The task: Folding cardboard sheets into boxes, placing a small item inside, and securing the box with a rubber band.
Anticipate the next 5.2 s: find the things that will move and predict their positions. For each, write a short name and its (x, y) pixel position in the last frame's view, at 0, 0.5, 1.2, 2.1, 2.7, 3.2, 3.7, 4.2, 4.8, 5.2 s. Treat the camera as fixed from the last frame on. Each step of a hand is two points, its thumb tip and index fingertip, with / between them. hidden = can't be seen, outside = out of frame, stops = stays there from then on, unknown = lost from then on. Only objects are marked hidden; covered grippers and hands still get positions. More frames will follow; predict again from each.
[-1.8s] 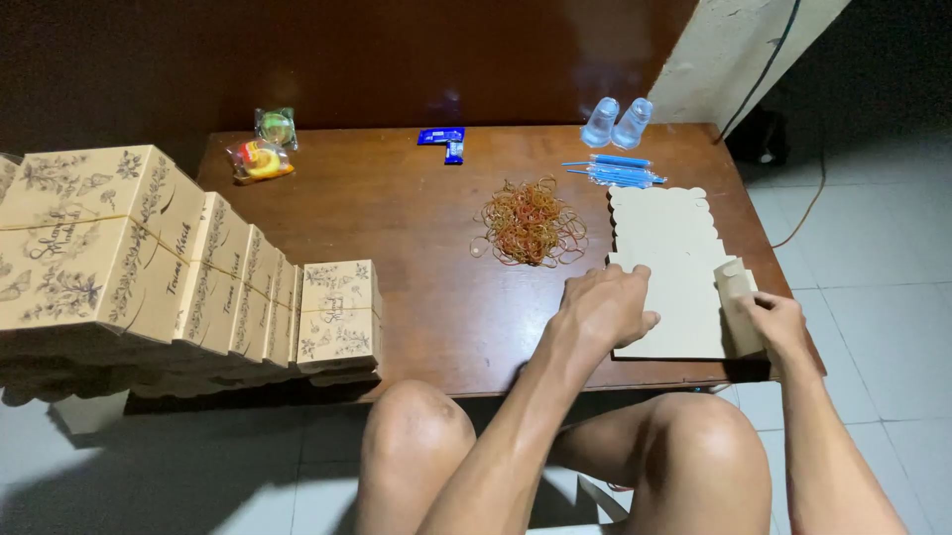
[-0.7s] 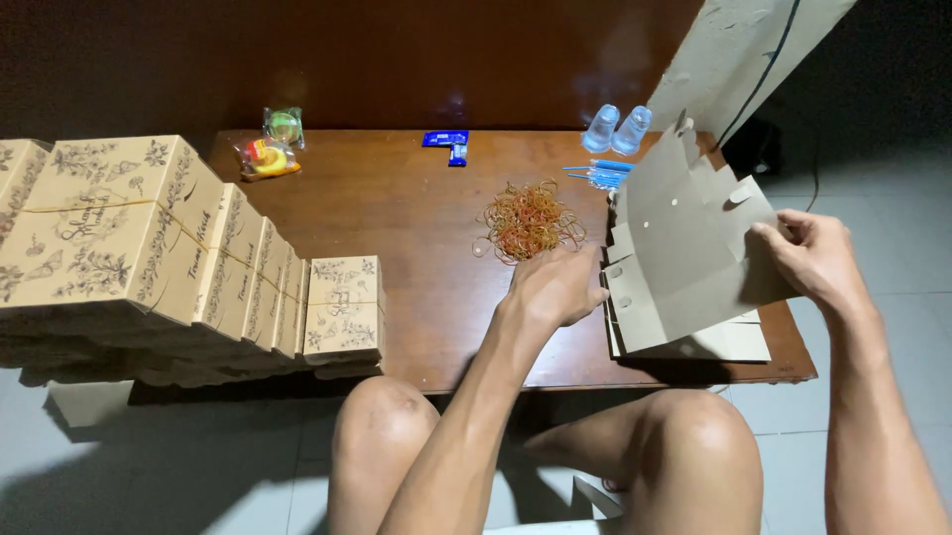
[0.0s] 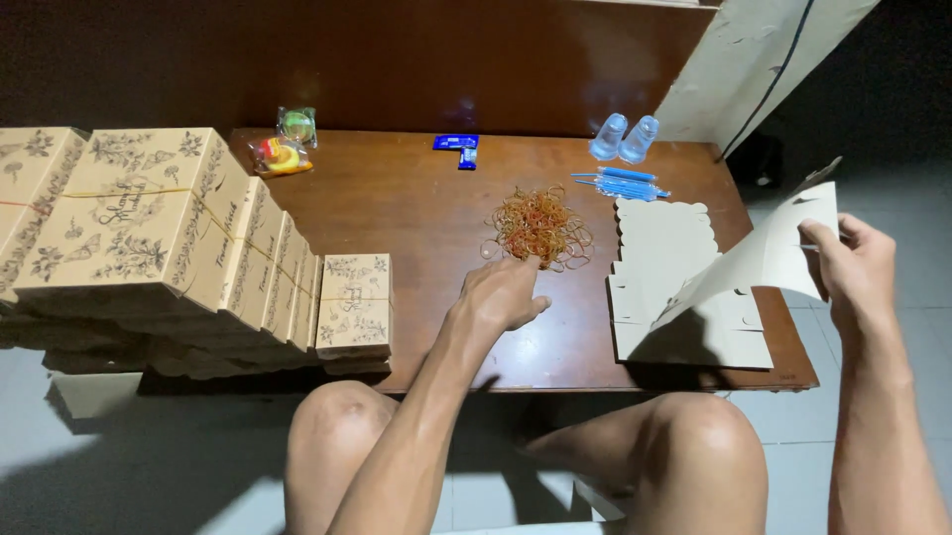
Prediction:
scalloped cardboard box sheet: (744, 267) (616, 183) (527, 273) (536, 278) (536, 286) (536, 283) (539, 283) (540, 279) stops
left hand: (544, 300)/(528, 276) (530, 296)/(559, 218) (502, 347)/(501, 349) (465, 331)/(462, 321) (498, 334)/(484, 304) (478, 330)/(461, 320) (478, 320)/(473, 317) (501, 322)/(495, 317) (505, 316)/(502, 318) (508, 313)/(505, 317)
right hand: (805, 227)/(805, 238) (695, 144)/(687, 143) (589, 322)/(588, 300) (505, 342)/(510, 340) (498, 346)/(506, 353) (507, 340)/(506, 323) (513, 332)/(515, 320) (510, 333)/(519, 311) (515, 327)/(515, 321) (512, 325)/(515, 317)

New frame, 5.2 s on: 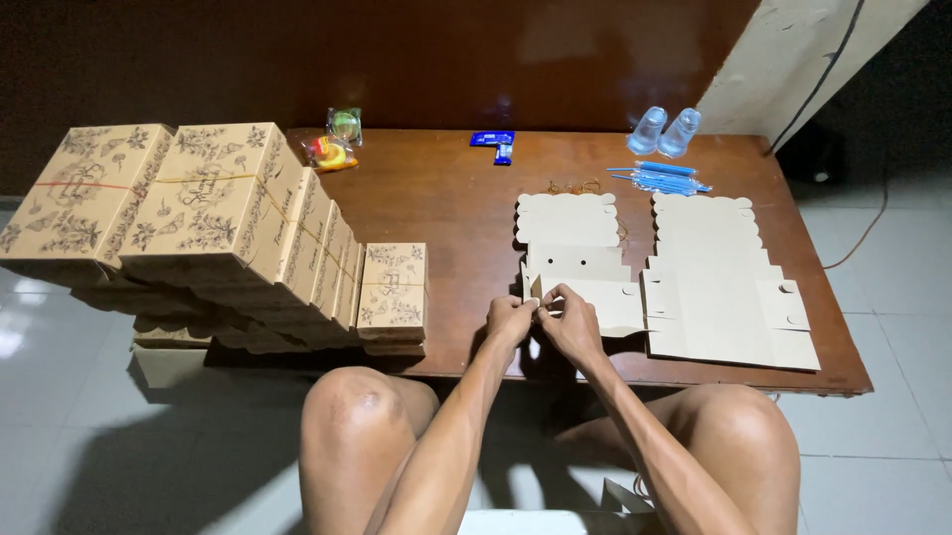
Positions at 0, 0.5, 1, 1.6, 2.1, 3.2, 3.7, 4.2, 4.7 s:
left hand: (537, 303)/(534, 307) (538, 299)/(528, 302) (529, 302)/(527, 303) (525, 302)/(527, 300) (526, 297)/(523, 304) (510, 298)/(516, 303) (533, 301)/(519, 302) (529, 298)/(515, 302) (502, 304)/(501, 303)
right hand: (538, 313)/(542, 306) (536, 310)/(539, 302) (533, 313)/(540, 307) (535, 313)/(532, 299) (536, 326)/(525, 311) (542, 308)/(538, 314) (530, 306)/(528, 312) (533, 307)/(532, 307) (601, 338)/(597, 330)

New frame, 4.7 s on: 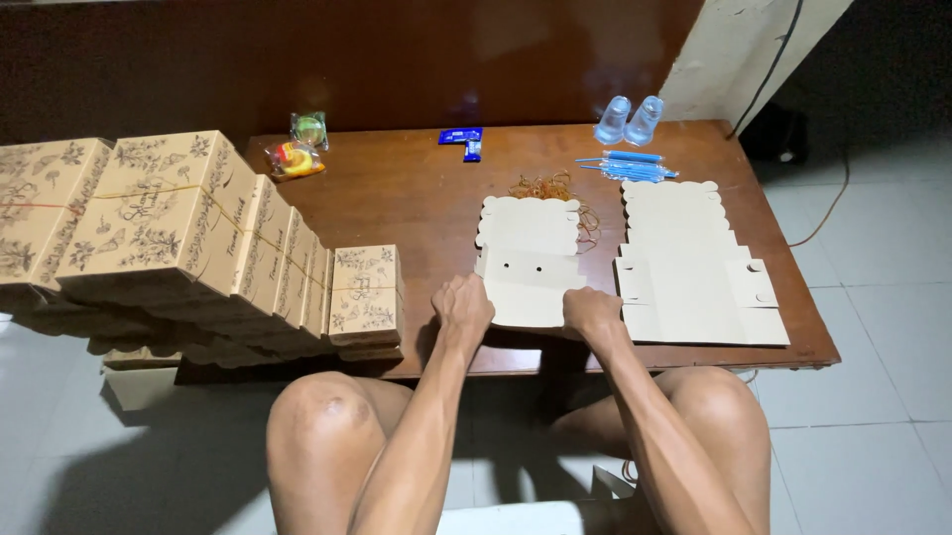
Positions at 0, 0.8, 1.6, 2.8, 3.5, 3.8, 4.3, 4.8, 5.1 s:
scalloped cardboard box sheet: (530, 266) (519, 259) (499, 257) (498, 259) (497, 260) (499, 262) stops
left hand: (477, 301)/(477, 301) (530, 305)/(522, 318) (520, 294)/(520, 311) (514, 302)/(524, 304) (516, 302)/(524, 305) (520, 305)/(525, 303) (524, 308)/(527, 300) (527, 304)/(533, 297) (526, 311)/(536, 305)
right hand: (578, 329)/(574, 321) (542, 297)/(536, 267) (545, 300)/(562, 278) (527, 311)/(538, 295) (532, 311)/(537, 300) (537, 315)/(540, 302) (538, 302)/(538, 301) (540, 300)/(543, 293) (535, 305)/(544, 318)

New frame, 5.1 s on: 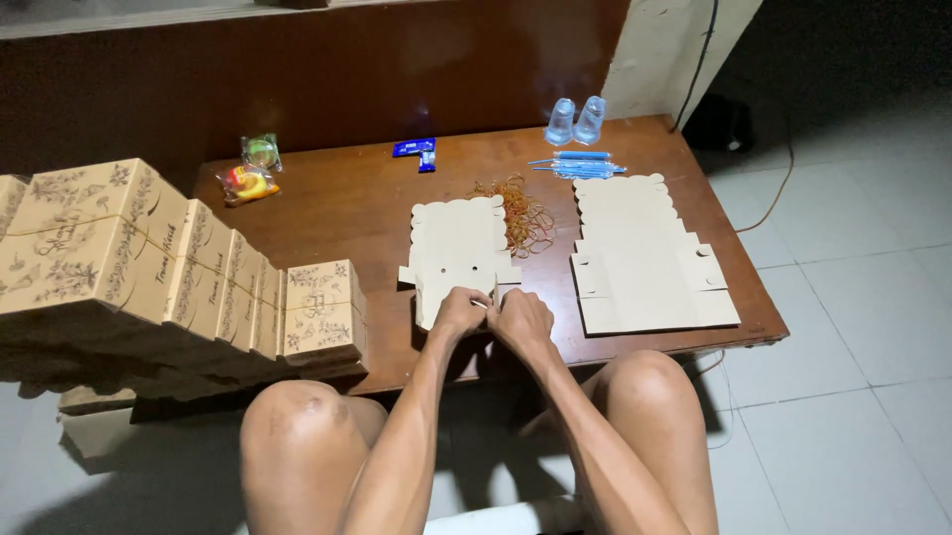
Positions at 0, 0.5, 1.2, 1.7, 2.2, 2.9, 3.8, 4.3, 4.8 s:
scalloped cardboard box sheet: (460, 267) (458, 259) (463, 284) (464, 291) (469, 296) (468, 298) (487, 288) (493, 286) (497, 286)
left hand: (484, 313)/(494, 306) (470, 278)/(465, 274) (419, 280)/(393, 288) (415, 283)/(388, 289) (419, 293)/(414, 306) (423, 299)/(403, 296) (441, 311)/(440, 305) (439, 310)/(442, 309) (446, 311)/(430, 299)
right hand: (490, 306)/(502, 318) (502, 314)/(514, 316) (447, 333)/(443, 321) (414, 350)/(434, 322) (439, 385)/(432, 334) (443, 379)/(436, 335) (456, 350)/(459, 325) (445, 286)/(450, 287) (457, 295)/(456, 289)

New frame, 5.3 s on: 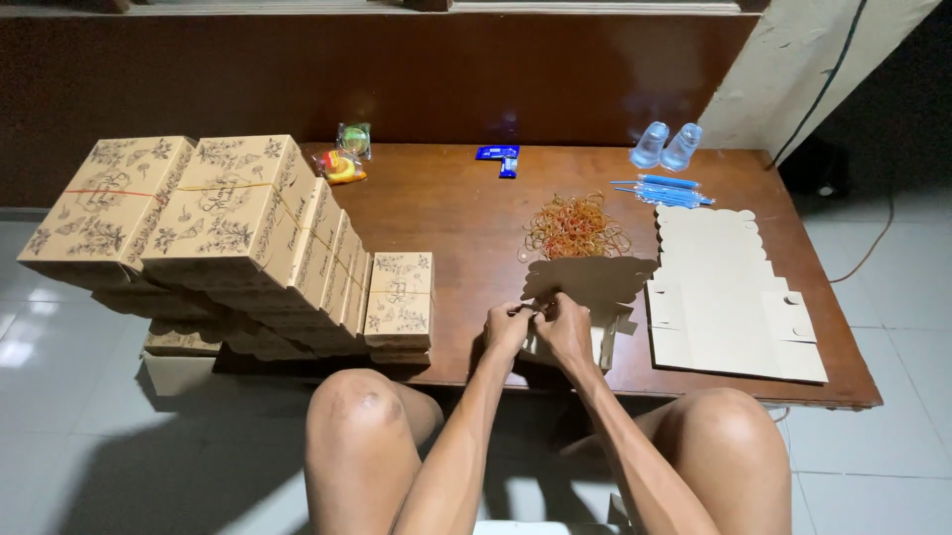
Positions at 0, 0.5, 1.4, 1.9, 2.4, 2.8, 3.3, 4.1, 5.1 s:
scalloped cardboard box sheet: (586, 308) (578, 306) (575, 300) (568, 305) (555, 304) (548, 304) (538, 293) stops
left hand: (532, 309)/(530, 309) (528, 310)/(525, 312) (520, 306)/(516, 308) (514, 304)/(509, 306) (515, 310)/(514, 310) (500, 312)/(496, 313) (508, 298)/(478, 295) (587, 336)/(574, 312) (577, 351)/(574, 354)
right hand: (539, 314)/(541, 308) (530, 314)/(531, 308) (526, 310)/(525, 310) (527, 302)/(529, 310) (513, 309)/(517, 310) (514, 316)/(518, 310) (602, 295)/(604, 304) (587, 305)/(586, 303) (574, 294)/(579, 298)

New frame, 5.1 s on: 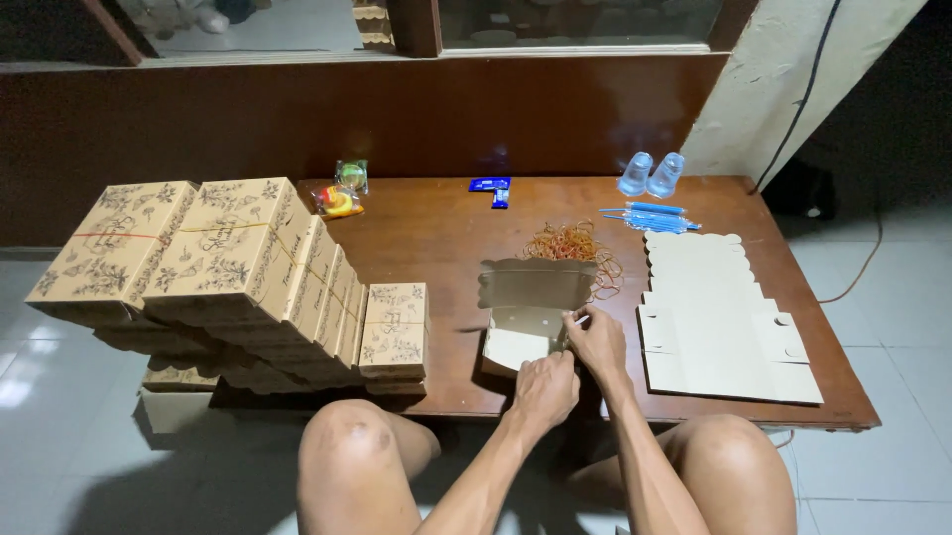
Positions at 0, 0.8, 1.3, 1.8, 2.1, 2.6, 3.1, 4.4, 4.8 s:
scalloped cardboard box sheet: (530, 320) (520, 328) (511, 328) (506, 333) stops
left hand: (568, 374)/(565, 377) (546, 340)/(551, 349) (541, 331)/(540, 330) (542, 341)/(527, 339) (542, 334)/(531, 339) (543, 340)/(536, 340) (541, 341)/(535, 340) (546, 343)/(536, 338) (545, 339)/(529, 343)
right hand: (564, 317)/(569, 321) (556, 335)/(562, 334) (541, 349)/(547, 336) (552, 346)/(558, 343) (551, 342)/(563, 333) (554, 344)/(559, 336) stops

